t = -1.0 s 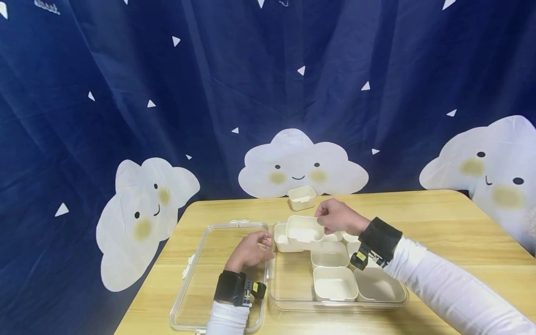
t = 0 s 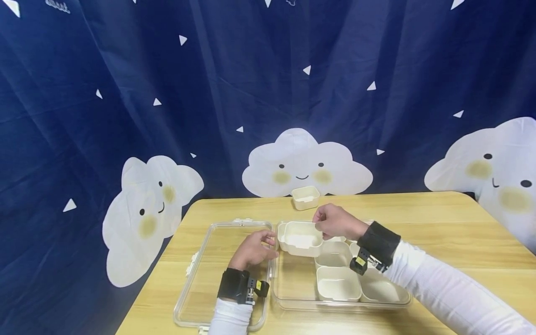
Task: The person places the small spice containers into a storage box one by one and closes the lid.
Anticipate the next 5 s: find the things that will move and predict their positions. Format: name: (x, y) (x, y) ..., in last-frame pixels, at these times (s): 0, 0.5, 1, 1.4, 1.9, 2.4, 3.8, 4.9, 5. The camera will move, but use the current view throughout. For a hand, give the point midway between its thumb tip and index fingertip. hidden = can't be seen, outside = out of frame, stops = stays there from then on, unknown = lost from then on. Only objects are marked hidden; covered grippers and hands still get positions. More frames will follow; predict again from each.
small cream plastic container: (303, 238) (300, 242) (298, 245) (297, 247) (296, 248) (295, 250) (295, 256) stops
right hand: (315, 228) (314, 231) (311, 233) (309, 235) (308, 236) (306, 239) (308, 245) stops

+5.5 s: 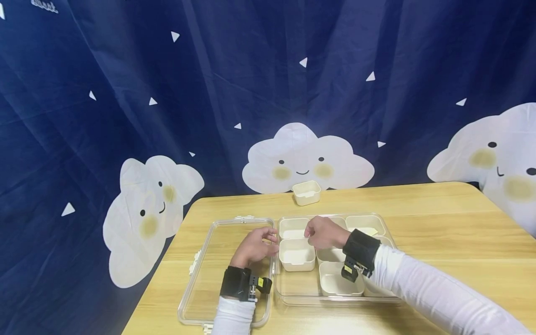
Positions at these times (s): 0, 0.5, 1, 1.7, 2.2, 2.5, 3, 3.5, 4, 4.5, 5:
right hand: (310, 241) (310, 240) (308, 229) (313, 209) (319, 198) (323, 194) (324, 192) unknown

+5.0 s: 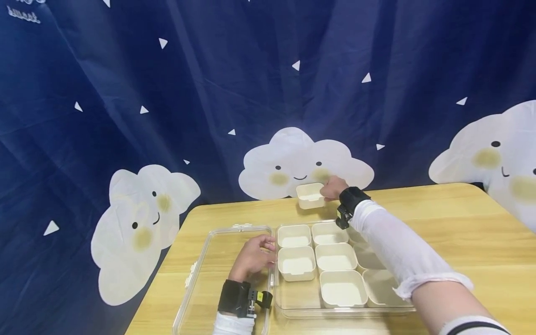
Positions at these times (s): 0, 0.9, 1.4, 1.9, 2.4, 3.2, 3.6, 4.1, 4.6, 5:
small cream plastic container: (311, 195) (312, 198) (316, 200) (318, 201) (320, 203) (320, 207) (319, 211) (319, 217) (321, 221) (320, 227)
right hand: (327, 194) (325, 192) (329, 193) (332, 194) (333, 196) (333, 199) (334, 203) (334, 209) (337, 214) (338, 219)

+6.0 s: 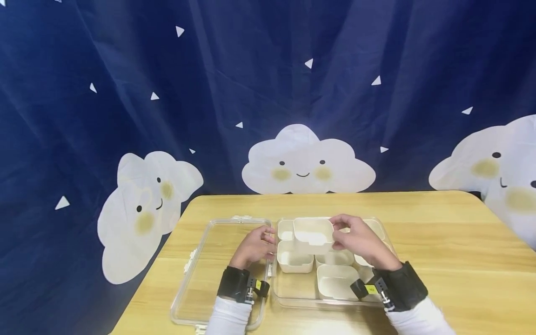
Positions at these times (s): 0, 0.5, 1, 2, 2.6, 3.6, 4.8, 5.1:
small cream plastic container: (314, 235) (310, 242) (303, 251) (294, 263) (292, 269) (291, 275) stops
right hand: (332, 229) (327, 235) (320, 242) (312, 256) (311, 261) (309, 268) stops

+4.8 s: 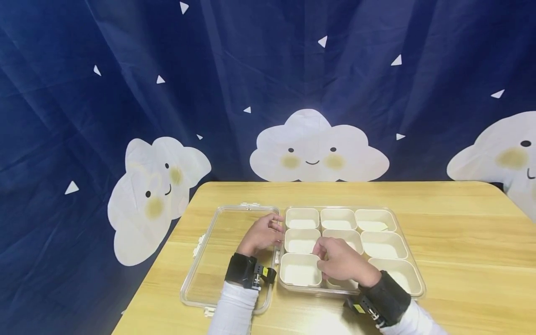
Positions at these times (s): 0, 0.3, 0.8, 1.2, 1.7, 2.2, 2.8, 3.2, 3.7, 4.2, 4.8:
small cream plastic container: (301, 270) (301, 270) (302, 271) (309, 280) stops
left hand: (284, 230) (284, 229) (284, 230) (284, 230) (270, 220) (231, 216) (215, 227) (212, 231) (210, 234) (207, 239) (205, 242)
right hand: (318, 262) (317, 262) (316, 261) (316, 258) (304, 255) (276, 259) (245, 288) (249, 287) stops

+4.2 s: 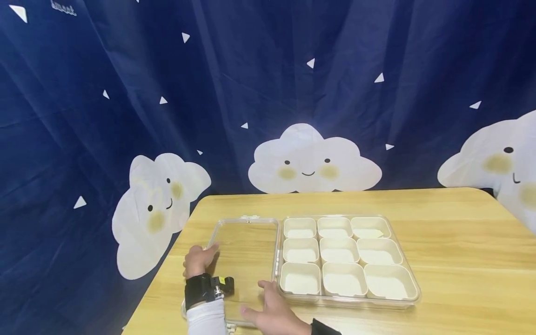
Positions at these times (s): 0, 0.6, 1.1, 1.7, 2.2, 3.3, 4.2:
clear storage box lid: (234, 269) (232, 272) (230, 272) (229, 268) (228, 259) (214, 236) (206, 219)
left hand: (207, 250) (205, 252) (201, 248) (194, 245) (188, 242) (161, 230) (162, 220)
right hand: (248, 297) (249, 295) (249, 293) (252, 288) (256, 281) (256, 267) (268, 241)

